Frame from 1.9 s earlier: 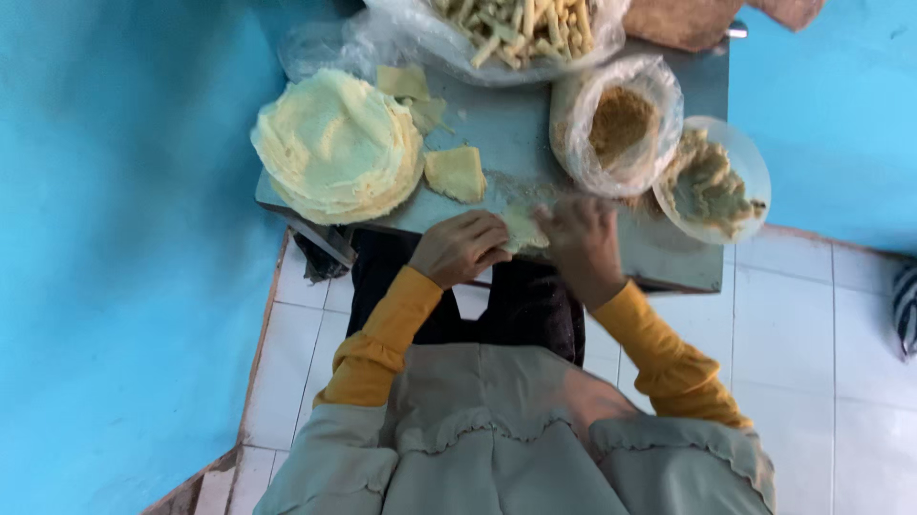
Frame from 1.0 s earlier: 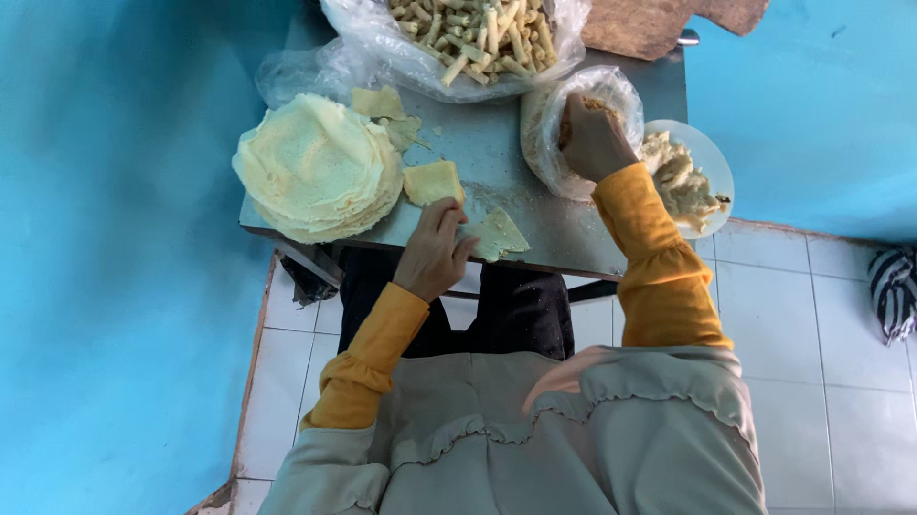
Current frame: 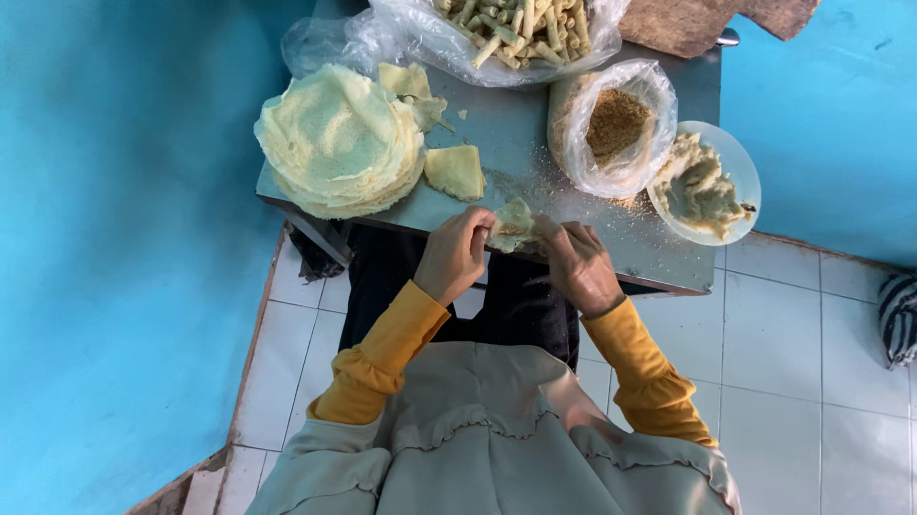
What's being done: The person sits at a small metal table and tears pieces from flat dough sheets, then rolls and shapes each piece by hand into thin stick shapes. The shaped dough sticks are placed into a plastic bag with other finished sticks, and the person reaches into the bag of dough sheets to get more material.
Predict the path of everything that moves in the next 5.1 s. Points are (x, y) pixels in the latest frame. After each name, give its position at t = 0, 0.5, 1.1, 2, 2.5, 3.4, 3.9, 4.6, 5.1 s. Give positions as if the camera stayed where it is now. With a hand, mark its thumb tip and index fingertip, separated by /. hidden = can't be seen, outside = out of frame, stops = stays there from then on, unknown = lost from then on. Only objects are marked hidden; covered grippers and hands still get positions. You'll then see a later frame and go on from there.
left hand: (484, 229)/(489, 222) (492, 248)/(506, 227) (502, 227)/(506, 215) (506, 227)/(509, 216) (502, 226)/(506, 217) (506, 207)/(508, 165) (484, 192)/(481, 149) (290, 162)/(248, 139) (298, 175)/(259, 151)
right hand: (549, 242)/(539, 216) (538, 242)/(532, 208) (519, 224)/(522, 166) (531, 231)/(533, 201) (530, 219)/(536, 187) (527, 239)/(520, 198) (569, 86)/(577, 27) (342, 143)/(335, 72) (334, 148)/(324, 71)

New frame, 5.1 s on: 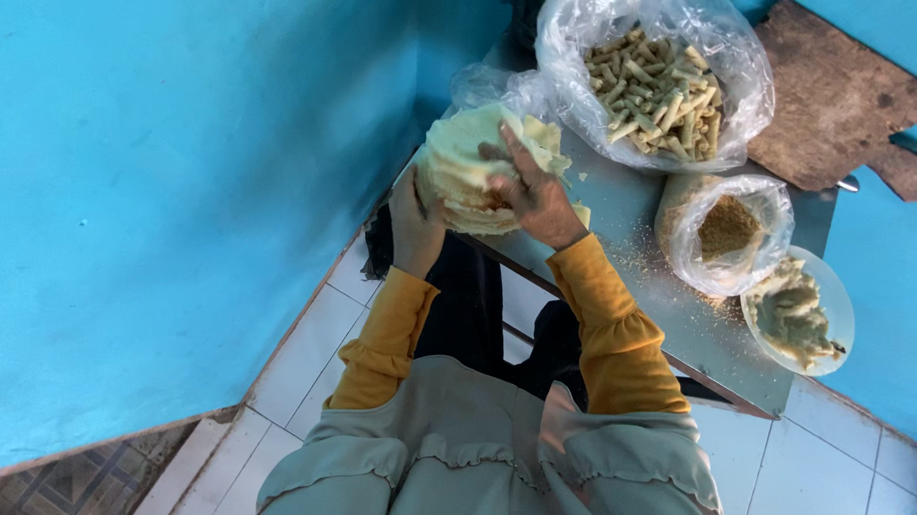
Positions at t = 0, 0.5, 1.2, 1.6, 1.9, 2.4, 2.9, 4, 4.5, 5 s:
stack of round dough sheets: (476, 166) (474, 169) (499, 153) (613, 108) (710, 178) (724, 191) (566, 183) (674, 416) (617, 467) (600, 445)
clear plastic bag: (497, 89) (497, 89) (497, 89) (497, 89) (497, 89) (506, 67) hidden (584, 387) (577, 328) (639, 365)
left hand: (436, 194)/(410, 165) (429, 195)/(405, 178) (453, 171)/(449, 147) (468, 166)/(464, 142) (511, 83)/(477, 38) (504, 91)/(484, 68) (515, 211)/(516, 185) (582, 389)/(577, 377) (639, 294)/(630, 276) (644, 410)/(648, 385)
right hand: (493, 185)/(505, 122) (498, 174)/(519, 102) (498, 196)/(544, 131) (638, 127)/(710, 79) (764, 222)/(745, 215) (777, 236)/(771, 196) (639, 223)/(614, 193) (725, 472)/(712, 413) (675, 481)/(662, 407) (669, 463)/(628, 389)

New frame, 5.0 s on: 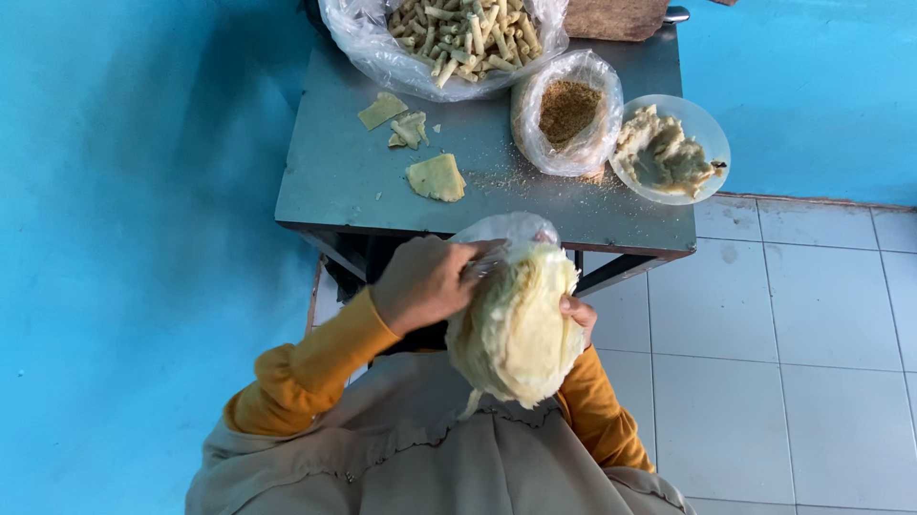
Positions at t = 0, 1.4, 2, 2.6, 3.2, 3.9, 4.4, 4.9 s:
stack of round dough sheets: (517, 323) (544, 310) (536, 282) (532, 250) (539, 247) (553, 229) (483, 244) (326, 112)
clear plastic bag: (504, 240) (519, 240) (501, 191) (515, 174) (519, 180) (541, 192) (491, 239) (320, 110)
left hand: (494, 269)/(497, 249) (496, 308)/(471, 280) (471, 267)/(476, 263) (482, 265)/(466, 233) (510, 291)/(512, 281) (505, 315)/(496, 305) (621, 334)/(620, 327) (428, 183)/(436, 170)
right hand: (565, 306)/(520, 266) (593, 319)/(558, 272) (585, 282)/(561, 245) (570, 269)/(577, 232) (589, 282)/(575, 246) (598, 263)/(579, 221) (532, 257)/(508, 227) (362, 172)/(350, 150)

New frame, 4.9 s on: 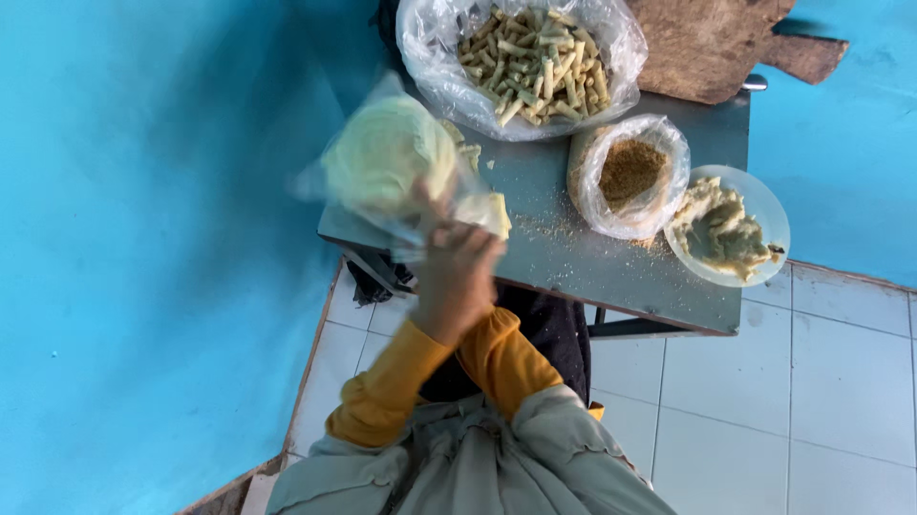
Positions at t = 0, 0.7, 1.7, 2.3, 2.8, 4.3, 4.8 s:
small stack of cut dough pieces: (486, 215) (486, 215) (467, 217) (548, 283) (511, 247) (453, 209) (453, 209)
left hand: (484, 254)/(495, 245) (420, 209)/(387, 179) (376, 210)/(390, 179) (444, 218)/(450, 200) (473, 229)/(509, 221) (525, 291)/(529, 262) (521, 283)/(523, 267)
right hand: (418, 227)/(408, 199) (478, 208)/(467, 163) (478, 235)/(479, 184) (562, 271)/(559, 234) (530, 239)/(543, 190) (593, 280)/(582, 262) (703, 280)/(700, 249)

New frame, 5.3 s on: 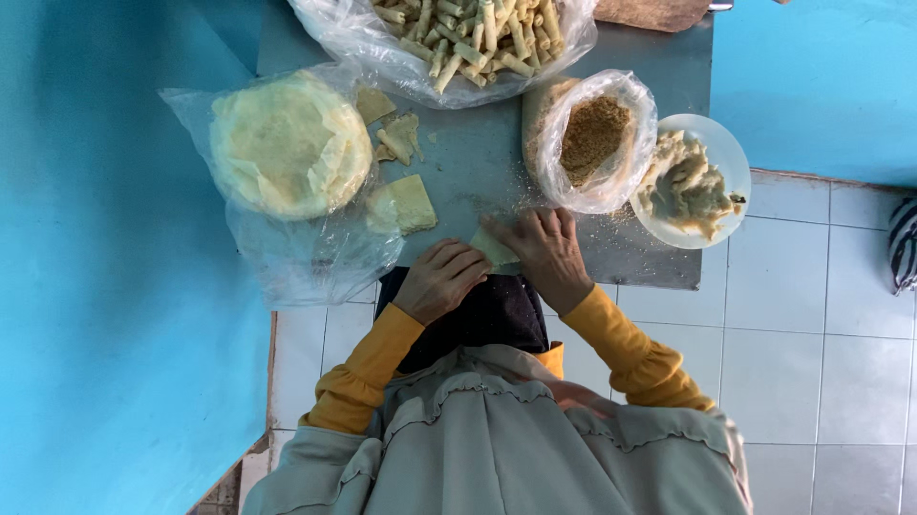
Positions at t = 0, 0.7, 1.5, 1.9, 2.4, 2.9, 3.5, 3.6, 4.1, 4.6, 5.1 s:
left hand: (483, 277)/(486, 265) (479, 277)/(483, 263) (481, 279)/(484, 268) (474, 263)/(463, 262) (466, 264)/(464, 250) (471, 262)/(472, 254) (474, 269)/(483, 257) (478, 254)/(481, 246) (479, 259)/(483, 245) (479, 246)/(478, 239) (476, 238)/(476, 230)
right hand: (516, 244)/(486, 217) (527, 247)/(502, 236) (603, 163)/(596, 148) (588, 128)/(607, 80) (498, 264)/(482, 244) (521, 249)/(515, 210) (498, 266)/(489, 228) (490, 256)/(486, 212) (503, 255)/(495, 223) (504, 248)/(495, 213) (498, 235)/(495, 200)

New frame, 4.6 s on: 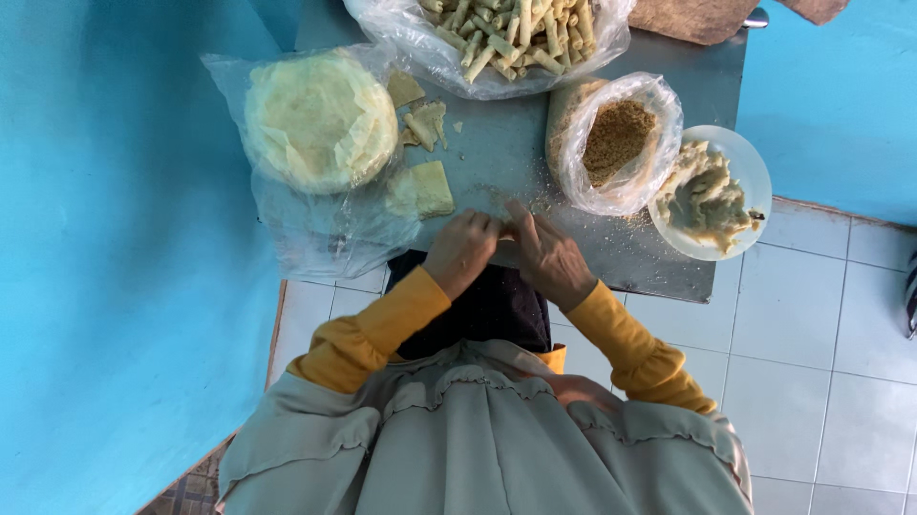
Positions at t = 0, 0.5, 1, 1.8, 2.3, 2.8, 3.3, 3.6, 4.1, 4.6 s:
small dough wrapper piece: (506, 232) (505, 225) (488, 178) (455, 92) hidden hidden hidden hidden hidden hidden
small dough wrapper piece: hidden hidden hidden hidden hidden hidden hidden (506, 163) (505, 232) (506, 246)
left hand: (493, 236)/(493, 229) (490, 228)/(492, 220) (504, 216)/(499, 174) (393, 191)/(394, 153) (420, 199)/(412, 167) (417, 183)/(413, 180) (434, 189)/(423, 174) (431, 189)/(422, 170) (493, 215)/(495, 210) (496, 227)/(497, 224)
right hand: (518, 239)/(512, 202) (513, 226)/(513, 189) (517, 230)/(509, 186) (429, 195)/(415, 149) (436, 178)/(434, 144) (475, 93)/(467, 43) (453, 180)/(450, 139) (518, 168)/(518, 133) (520, 232)/(520, 184) (519, 241)/(522, 200)

